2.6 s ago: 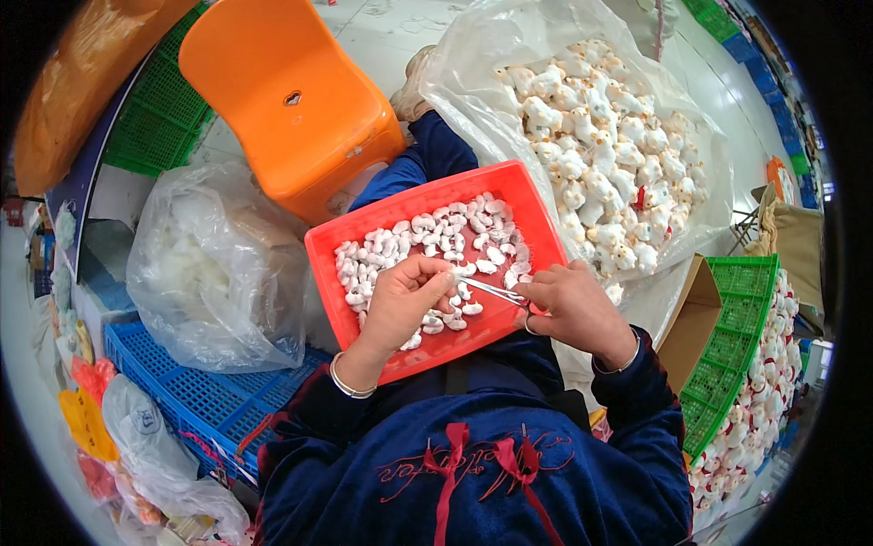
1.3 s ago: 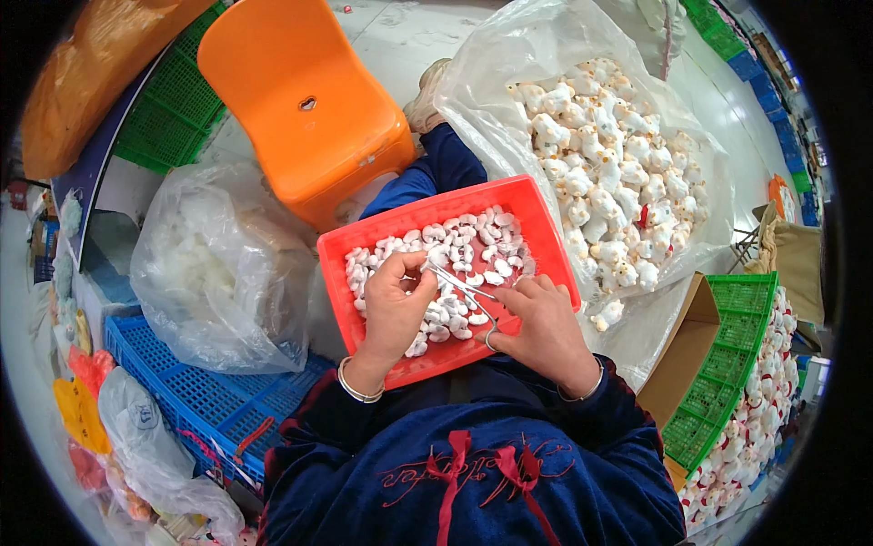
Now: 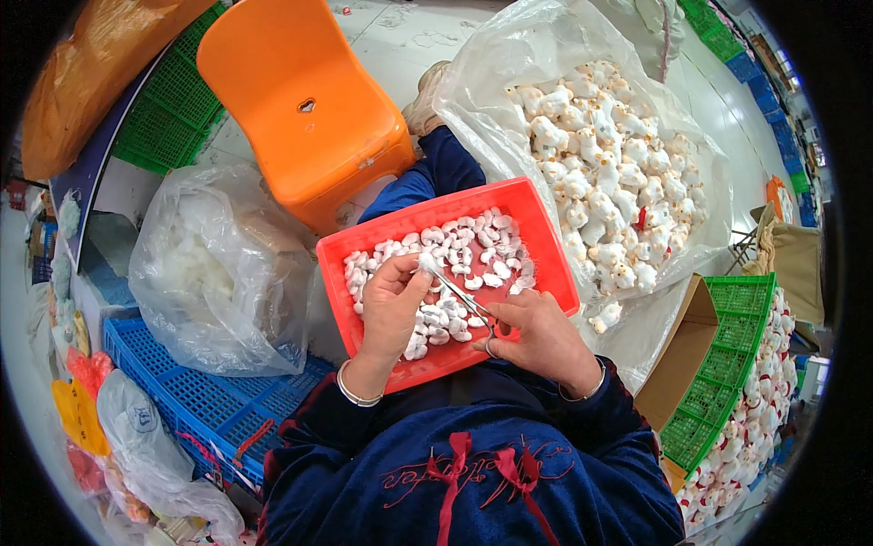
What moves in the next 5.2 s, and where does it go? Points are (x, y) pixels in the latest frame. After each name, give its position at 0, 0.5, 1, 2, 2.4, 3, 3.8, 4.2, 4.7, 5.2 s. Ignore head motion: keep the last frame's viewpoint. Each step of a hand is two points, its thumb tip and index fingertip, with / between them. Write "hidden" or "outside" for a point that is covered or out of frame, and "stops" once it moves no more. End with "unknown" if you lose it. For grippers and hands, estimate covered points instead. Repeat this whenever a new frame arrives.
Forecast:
metal forceps: (462, 296) (494, 299) (510, 292) (493, 302) (494, 297) (492, 294) (479, 296) (494, 302) stops
small white fabric piece: (426, 265) (454, 284) (449, 289) (457, 296) (449, 283) (450, 280) (435, 277) (454, 280) (441, 277) (446, 280)
left hand: (425, 270)/(425, 261) (443, 282)/(452, 272) (440, 282)/(447, 283) (447, 289)/(454, 287) (442, 283)/(449, 275) (446, 288)/(451, 270) (472, 319)/(477, 318) (457, 293)/(460, 278) (444, 285)/(450, 283) (450, 291)/(454, 279)
right hand: (484, 345)/(485, 312) (523, 333)/(519, 302) (538, 334)/(534, 288) (535, 334)/(528, 299) (532, 336)/(526, 294) (531, 334)/(526, 291) (511, 337)/(506, 311) (523, 340)/(520, 315) (527, 333)/(525, 298) (525, 335)/(523, 303)

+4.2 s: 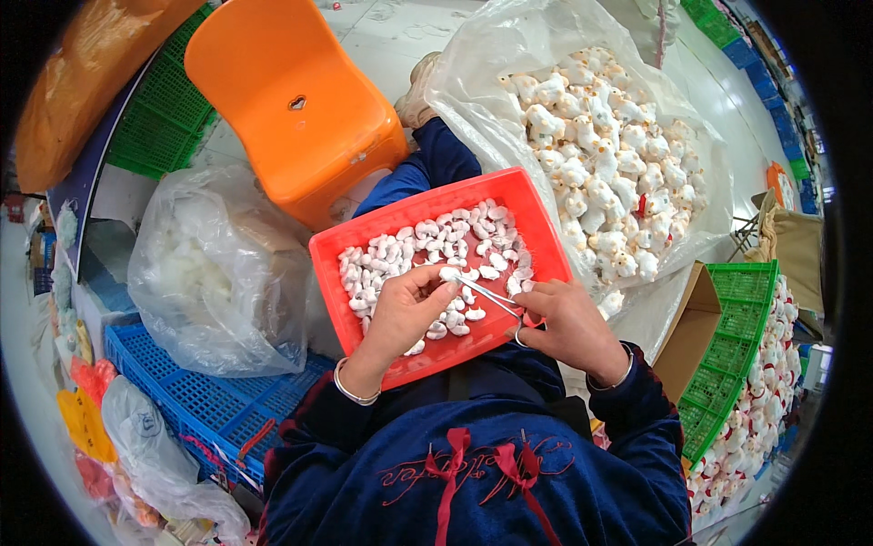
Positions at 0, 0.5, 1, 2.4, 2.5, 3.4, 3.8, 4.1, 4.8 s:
metal forceps: (490, 295) (488, 287) (486, 290) (454, 260) (446, 277) (520, 251) (577, 230) (600, 227) (598, 229)
left hand: (452, 287)/(455, 272) (438, 279)/(445, 277) (445, 285)/(449, 273) (453, 295)/(457, 288) (454, 301)/(458, 292) (202, 243)/(202, 243) (250, 301)/(233, 288) (226, 288)/(209, 275) (234, 292)/(221, 292)
right hand: (520, 334)/(516, 308) (524, 326)/(521, 290) (522, 329)/(519, 295) (464, 294)/(467, 280) (465, 300)/(468, 287) (505, 290)/(509, 278) (551, 266)/(555, 260) (572, 259)/(576, 255) (575, 259)/(580, 257)

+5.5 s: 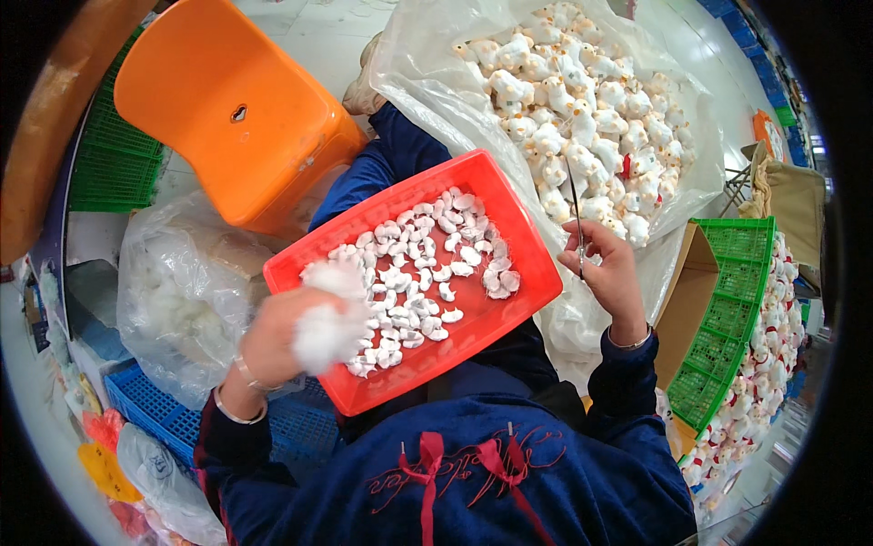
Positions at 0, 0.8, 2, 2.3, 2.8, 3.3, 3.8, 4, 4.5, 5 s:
metal forceps: (577, 218) (493, 212) (495, 290) (480, 287) (464, 327) (466, 293) (469, 289) (471, 287) (474, 296) (474, 296)
small white fabric piece: hidden hidden (444, 293) (422, 283) (420, 281) (419, 268) (424, 275) (426, 273) (436, 286) (434, 286)
wad of white stuffing: (331, 318) (415, 302) (419, 355) (419, 337) (415, 334) (413, 337) (416, 343) (413, 341) (419, 350) (414, 349)
left hand: (336, 341)/(338, 312) (415, 315)/(420, 257) (437, 307)/(448, 271) (424, 288)/(436, 282) (414, 270)/(419, 266) (409, 272)/(412, 265) (414, 277)/(420, 274) (411, 276)/(417, 273) (424, 287)/(430, 288) (420, 288)/(426, 286)
right hand: (558, 258)/(563, 233) (528, 217)/(526, 211) (536, 321)/(510, 294) (519, 327)/(496, 290) (483, 351)/(471, 323) (502, 326)/(498, 299) (502, 327)/(499, 297) (508, 326)/(504, 295) (494, 331)/(498, 290) (506, 337)/(501, 304)

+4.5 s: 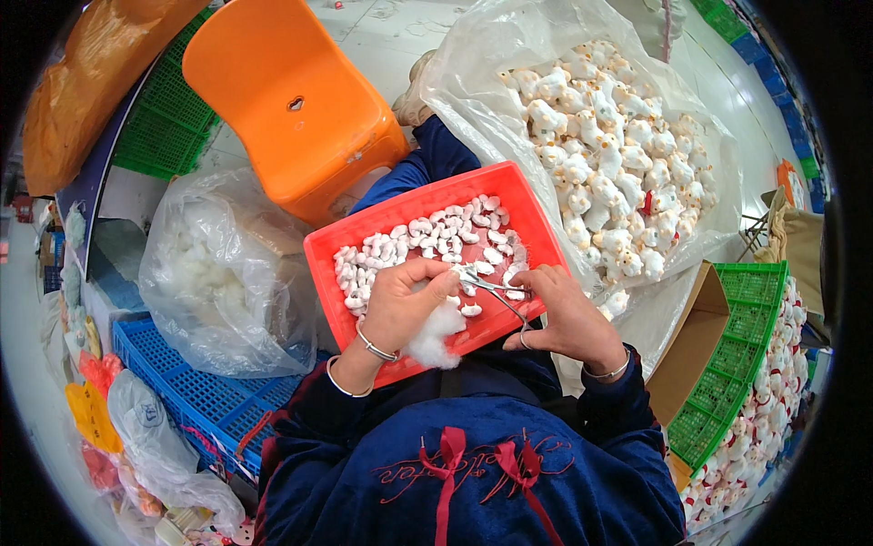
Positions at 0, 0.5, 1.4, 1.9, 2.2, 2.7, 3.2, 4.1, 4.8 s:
metal forceps: (494, 291) (493, 292) (496, 304) (500, 318) (506, 328) (503, 319) stops
small white fabric piece: (460, 276) (459, 275) (460, 287) (466, 307) (465, 322) (460, 304) (451, 303) stops
wad of white stuffing: (436, 334) (432, 333) (425, 332) (421, 343) (411, 350) (431, 350) (428, 355) (424, 340) (416, 337)
left hand: (449, 275)/(454, 278) (446, 275)/(451, 275) (447, 283)/(450, 283) (453, 302)/(455, 301) (450, 321)/(456, 314) (467, 309)/(470, 308) (464, 313)/(470, 290) (448, 302)/(441, 298) (448, 292)/(446, 293)
right hand: (508, 326)/(516, 288) (518, 334)/(517, 303) (516, 349)/(514, 317) (519, 365)/(505, 319) (527, 369)/(513, 336) (521, 356)/(519, 332) (533, 354)/(538, 334) (526, 350)/(536, 331) (527, 345)/(533, 324)

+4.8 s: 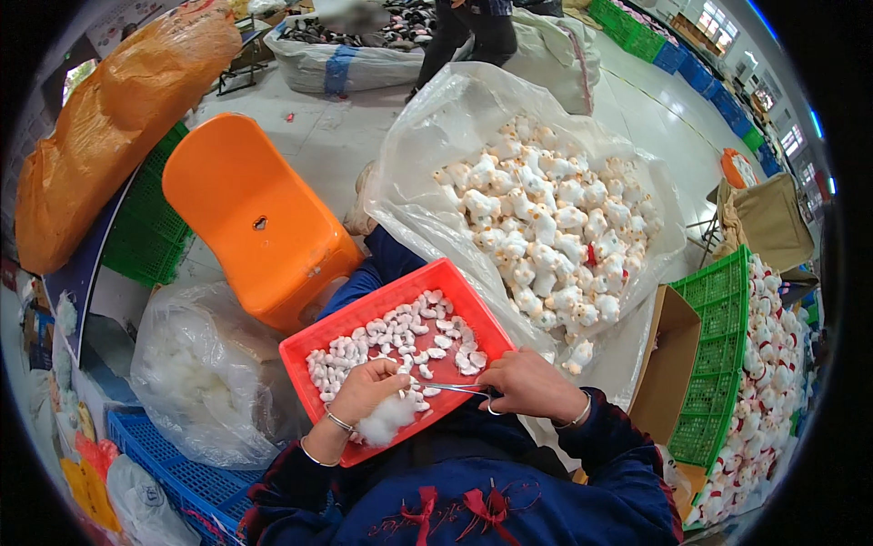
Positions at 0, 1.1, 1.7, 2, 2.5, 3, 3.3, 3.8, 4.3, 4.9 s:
metal forceps: (457, 388) (452, 373) (450, 374) (449, 377) (452, 374) (448, 376) (425, 376) (423, 380) (427, 392) (432, 404)
small white fabric piece: (413, 384) (414, 358) (414, 358) (415, 356) (416, 357) (419, 368) (389, 364) (385, 367) (389, 385) (392, 404)
wad of white stuffing: (386, 419) (402, 414) (406, 412) (409, 410) (406, 409) (395, 415) (380, 403) (362, 410) (354, 421) (355, 430)
left hand: (407, 377)/(406, 378) (405, 364)/(412, 365) (406, 360)/(413, 361) (408, 359)/(414, 363) (407, 359)/(412, 361) (412, 371)/(407, 365) (385, 354)/(386, 360) (379, 360)/(384, 363) (379, 386)/(381, 383) (384, 402)/(386, 395)
right hand: (485, 409)/(488, 390) (478, 401)/(479, 378) (472, 406)/(478, 385) (460, 413)/(460, 388) (463, 407)/(463, 382) (458, 411)/(458, 386) (454, 403)/(453, 386) (450, 419)/(448, 393) (461, 430)/(445, 397) (466, 430)/(466, 411)

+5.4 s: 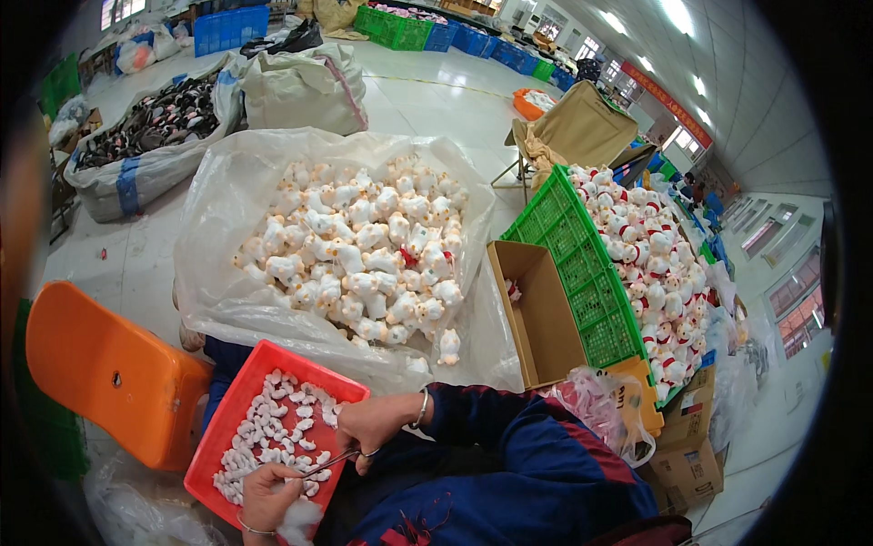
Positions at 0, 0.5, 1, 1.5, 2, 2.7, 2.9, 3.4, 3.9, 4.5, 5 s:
metal forceps: (327, 464) (330, 467) (349, 458) (347, 456) (335, 445) (329, 446) (319, 450) (326, 466) (332, 458) (345, 470) (343, 452)
small white fabric piece: (297, 479) (298, 481) (310, 474) (308, 476) (302, 465) (292, 445) (291, 454) (290, 473) (295, 476) (302, 481) (309, 465)
wad of white stuffing: (300, 520) (304, 524) (316, 526) (314, 520) (305, 510) (305, 487) (294, 496) (291, 512) (271, 495) (297, 514) (314, 506)
left hand: (300, 482)/(299, 476) (308, 486)/(305, 478) (315, 482)/(306, 475) (310, 478)/(304, 466) (296, 470)/(292, 466) (287, 454)/(279, 457) (268, 460)/(264, 454) (288, 472)/(283, 470) (252, 465)/(255, 459) (296, 482)/(299, 476) (297, 467)/(298, 461)
right hand: (367, 473)/(361, 459) (365, 475)/(364, 459) (379, 471)/(380, 453) (383, 462)/(383, 446) (370, 440)/(370, 424) (346, 471)/(360, 448) (347, 471)/(358, 450) (363, 484)/(370, 464) (369, 479)/(383, 460) (371, 485)/(380, 467) (370, 463)/(376, 444)

